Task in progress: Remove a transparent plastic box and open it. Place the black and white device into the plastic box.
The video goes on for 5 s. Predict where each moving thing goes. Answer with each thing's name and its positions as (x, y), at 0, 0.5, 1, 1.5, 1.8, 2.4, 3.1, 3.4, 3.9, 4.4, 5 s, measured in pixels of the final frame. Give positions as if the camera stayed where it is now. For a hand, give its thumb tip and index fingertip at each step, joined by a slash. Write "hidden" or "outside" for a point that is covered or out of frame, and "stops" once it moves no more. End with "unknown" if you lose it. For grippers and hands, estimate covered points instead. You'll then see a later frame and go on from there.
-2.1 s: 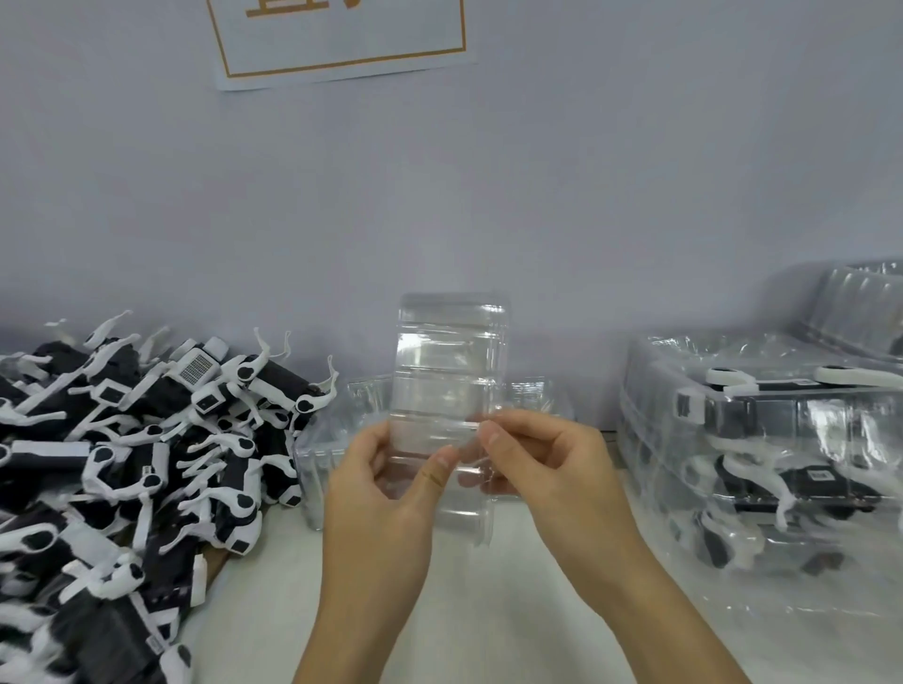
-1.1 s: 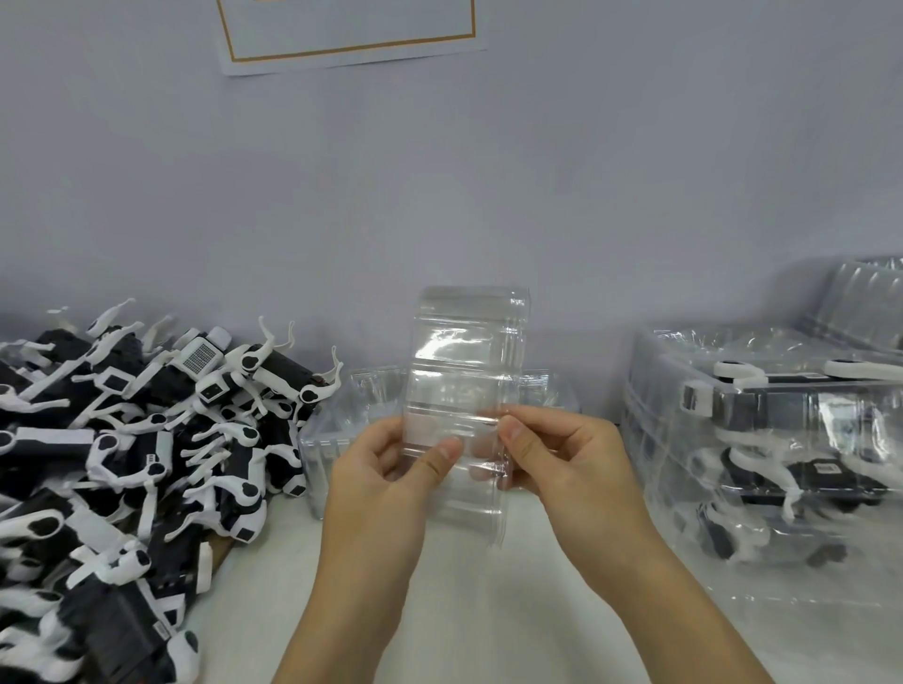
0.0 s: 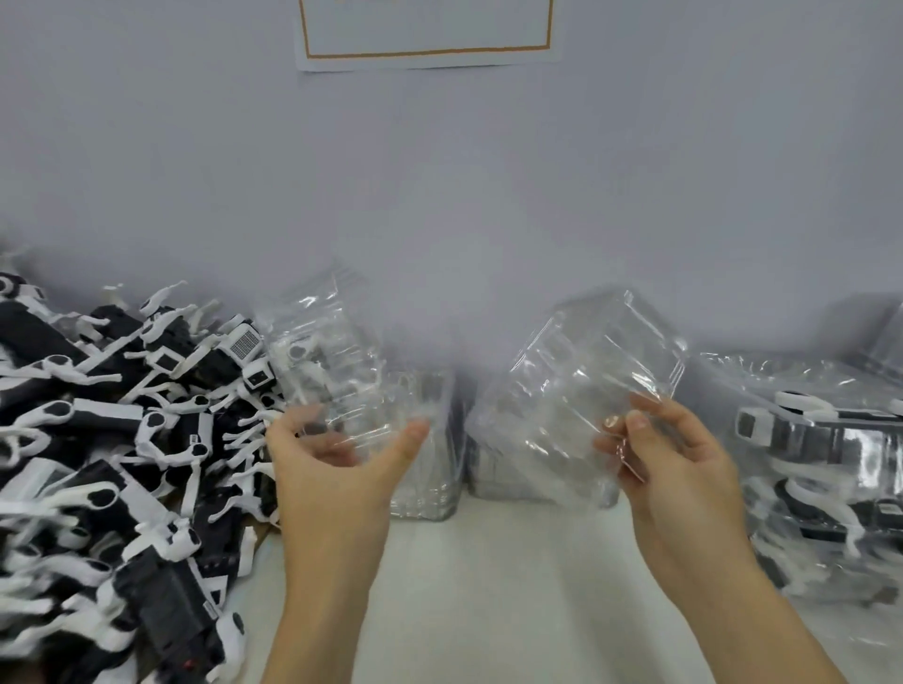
clear plastic box: (336, 369) (391, 372) (421, 384) (491, 399) (517, 401) (545, 466) (509, 527) (528, 570) (525, 578) stops
clear plastic box: (578, 398) (557, 370) (568, 384) stops
black and white robot dog toy: (328, 366) (328, 366) (328, 366) (328, 366) (328, 366) (328, 366) (328, 366) (328, 366) (328, 366) (332, 336) (550, 414)
left hand: (422, 417)/(338, 403) (377, 404)/(339, 389) (458, 432)/(370, 360) (485, 458)/(444, 369) (488, 473)/(470, 393) (511, 519)/(527, 469) (438, 485)/(426, 482) (410, 436)/(398, 439) (333, 347)/(330, 319) (300, 312)/(323, 292) (499, 417)/(539, 440)
right hand: (629, 416)/(627, 397) (553, 411)/(550, 408) (519, 391)/(498, 397) (508, 444)/(476, 442) (557, 428)/(523, 425) (582, 421)/(600, 404) (591, 509)/(600, 526) (603, 531)/(616, 545) (585, 518)/(611, 493) (581, 504)/(584, 490) (545, 430)/(531, 407)

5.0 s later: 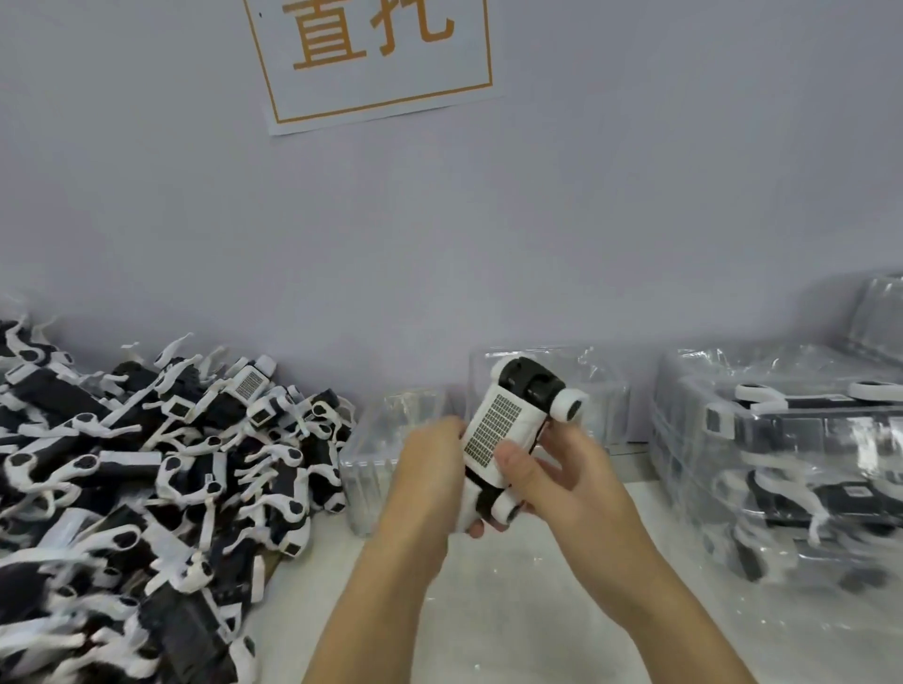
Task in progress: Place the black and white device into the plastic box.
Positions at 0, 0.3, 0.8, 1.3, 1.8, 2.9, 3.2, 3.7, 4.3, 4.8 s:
clear plastic box: (515, 599) (515, 599) (515, 599) (515, 599) (521, 572) (517, 585) (521, 587) (526, 594) stops
black and white robot dog toy: (508, 430) (531, 439) (463, 455) (489, 484) (531, 475) (498, 539) (503, 543) (504, 553) stops
left hand: (466, 436)/(500, 455) (491, 450)/(491, 444) (417, 459)/(429, 459) (462, 450)/(469, 456) (468, 531)/(451, 498) (446, 519)/(454, 511) (457, 508)/(457, 502) (450, 524)/(458, 514) (461, 548)/(460, 519) (456, 540)/(458, 515)
right hand: (493, 447)/(488, 425) (520, 439)/(519, 436) (502, 451)/(475, 490) (488, 515)/(480, 453) (520, 493)/(525, 476) (489, 543)/(501, 535) (491, 546)/(494, 531) (493, 556)/(480, 508) (485, 560)/(474, 524) (456, 552)/(452, 529)

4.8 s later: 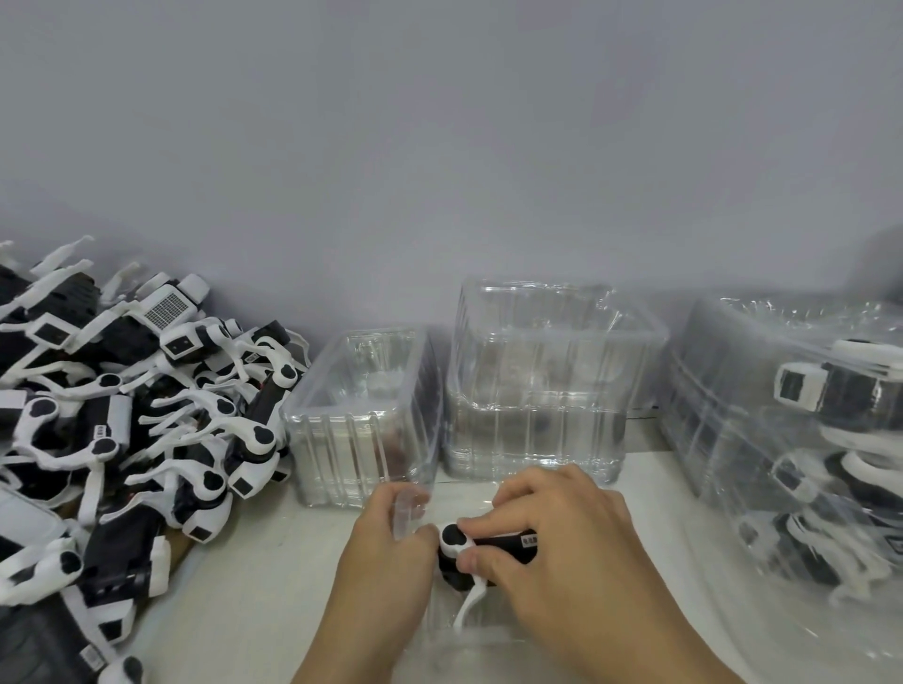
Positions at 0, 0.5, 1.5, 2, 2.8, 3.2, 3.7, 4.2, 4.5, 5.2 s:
clear plastic box: (508, 585) (512, 585) (516, 570) (516, 568) (531, 583) (532, 564) (523, 569) (512, 512) (465, 442) (402, 416)
black and white robot dog toy: (497, 547) (505, 545) (516, 541) (519, 539) (502, 551) (524, 539) (526, 548) (504, 497) (463, 414) (430, 393)
left hand: (433, 522)/(438, 490) (452, 500)/(436, 480) (460, 494)/(430, 478) (452, 482)/(433, 477) (438, 480)/(437, 475) (523, 510)/(521, 482) (580, 655)/(545, 504) (550, 594)/(523, 462) (451, 444)/(455, 397) (359, 393)/(427, 387)
right hand: (438, 546)/(435, 515) (451, 545)/(452, 509) (554, 513)/(557, 504) (536, 499)/(536, 464) (470, 520)/(437, 494) (586, 462)/(551, 437) (588, 470)/(552, 444) (681, 373)/(637, 359) (600, 404)/(587, 380) (470, 470)/(460, 434)

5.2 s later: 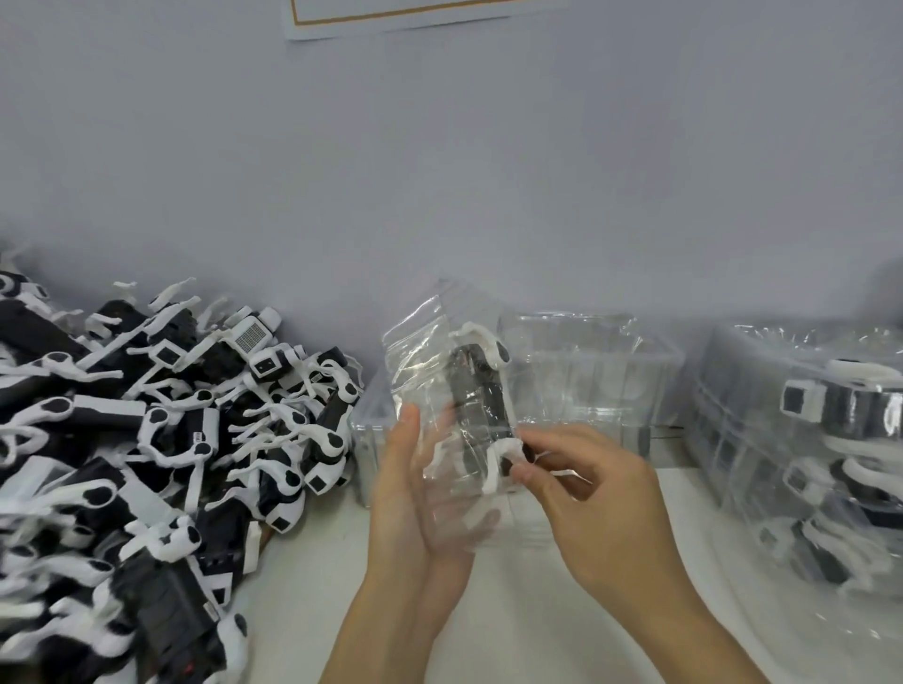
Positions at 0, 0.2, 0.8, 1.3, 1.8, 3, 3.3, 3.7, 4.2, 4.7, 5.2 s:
clear plastic box: (463, 416) (457, 418) (465, 418) (467, 419) (484, 426) (521, 453) (517, 446) (471, 412) (476, 410) (501, 415) (521, 411)
black and white robot dog toy: (480, 402) (474, 403) (481, 406) (484, 408) (499, 417) (532, 446) (529, 439) (488, 405) (493, 401) (508, 408) (515, 403)
left hand: (429, 399)/(476, 399) (427, 402)/(478, 402) (429, 403)/(488, 410) (428, 405)/(482, 410) (450, 407)/(494, 408) (495, 432)/(529, 426) (482, 423)/(509, 416) (430, 402)/(489, 405) (436, 397)/(508, 408) (484, 404)/(504, 397) (512, 423)/(500, 382)
right hand: (512, 468)/(505, 436) (523, 466)/(506, 429) (521, 473)/(509, 442) (524, 475)/(507, 447) (543, 442)/(537, 414) (574, 411)/(576, 381) (573, 411)/(574, 363) (516, 458)/(516, 427) (528, 455)/(521, 432) (563, 401)/(522, 401) (601, 369)/(545, 377)

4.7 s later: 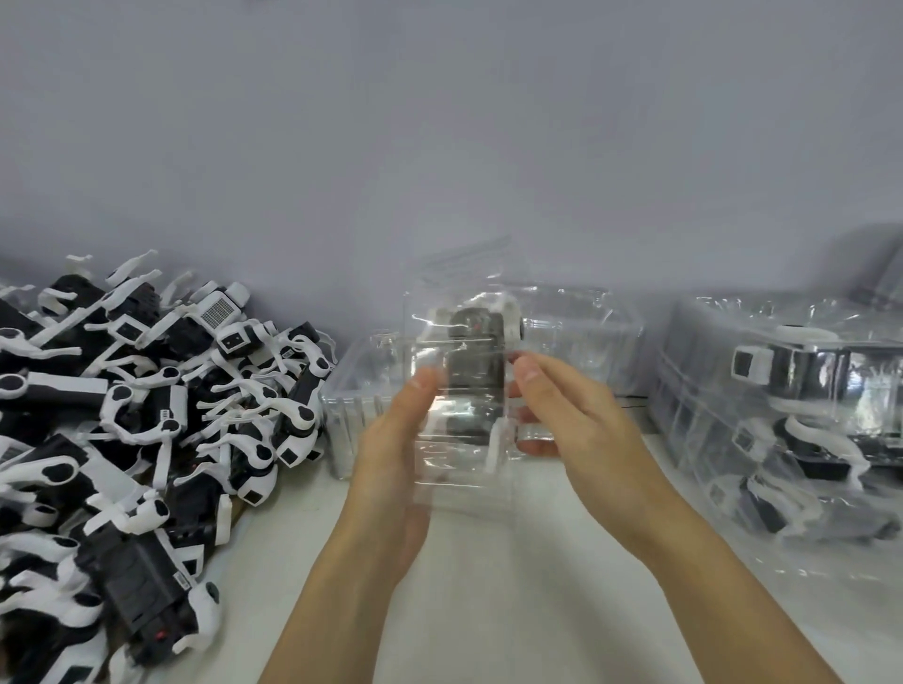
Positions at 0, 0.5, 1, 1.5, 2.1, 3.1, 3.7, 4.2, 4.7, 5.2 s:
clear plastic box: (466, 381) (487, 373) (525, 416) (532, 372) (506, 369) (449, 350) (564, 525) (595, 548) (659, 547) (690, 547)
black and white robot dog toy: (473, 374) (481, 366) (514, 400) (520, 356) (491, 356) (463, 330) (546, 497) (573, 507) (670, 519) (716, 518)
stack of clear boxes packed with toys: (810, 430) (810, 430) (810, 430) (810, 430) (810, 430) (810, 430) (810, 430) (810, 430) (810, 430) outside
left hand: (448, 369)/(471, 365) (474, 386)/(466, 349) (560, 498)/(521, 399) (557, 474)/(484, 349) (539, 451)/(476, 363) (421, 358)/(449, 364) (580, 572)/(541, 465) (514, 466)/(486, 425) (472, 424)/(525, 481) (462, 418)/(512, 480)
right hand: (524, 365)/(486, 366) (560, 333)/(510, 343) (561, 363)/(574, 373) (581, 362)/(609, 298) (613, 336)/(629, 282) (643, 320)/(619, 298) (534, 406)/(520, 402) (550, 486)/(548, 517) (482, 515)/(469, 457) (532, 507)/(531, 465)

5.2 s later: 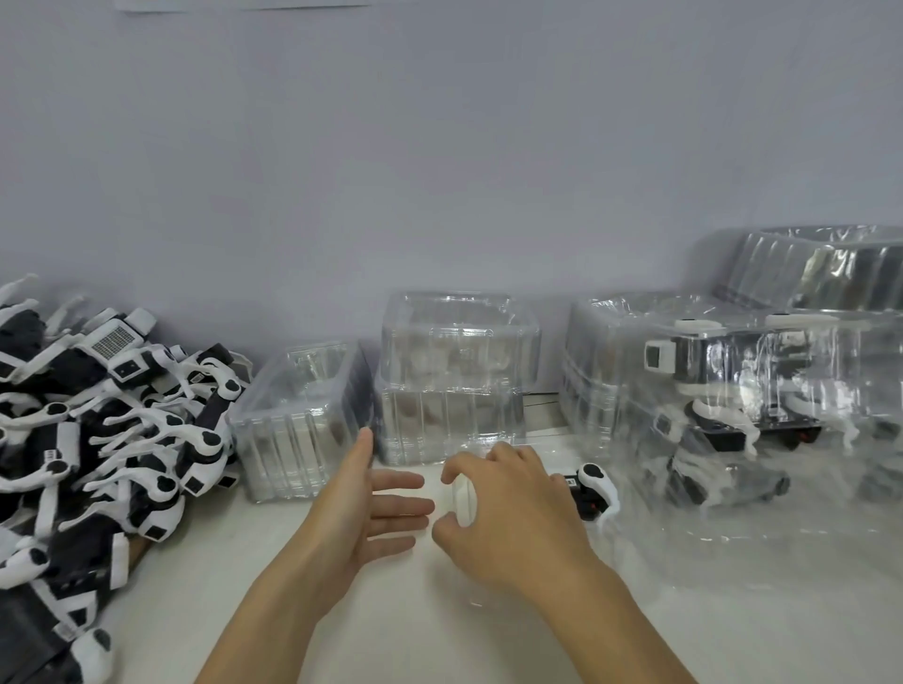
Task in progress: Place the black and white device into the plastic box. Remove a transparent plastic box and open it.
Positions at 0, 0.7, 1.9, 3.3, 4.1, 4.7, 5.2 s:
clear plastic box: (550, 522) (685, 521) (684, 512) stops
clear plastic box: (460, 340) (460, 340) (471, 330) (381, 372) (311, 351) (390, 286) (443, 337)
clear plastic box: hidden hidden hidden (418, 386) (453, 362) (531, 342) (526, 344)
black and white robot dog toy: (571, 494) (699, 481) stops
stack of clear boxes packed with toys: (741, 416) (827, 417) (824, 404) stops
left hand: (371, 428)/(425, 482) (354, 443)/(381, 439) (447, 326)/(470, 323) (431, 400)/(383, 379) (354, 373)/(299, 360) (396, 316)/(351, 250) (405, 371)/(397, 281)
right hand: (438, 506)/(439, 466) (573, 501)/(559, 472) (551, 414)/(533, 389) (427, 402)/(402, 402) (516, 360)/(496, 362) (617, 365)/(614, 357) (601, 373)/(600, 365)

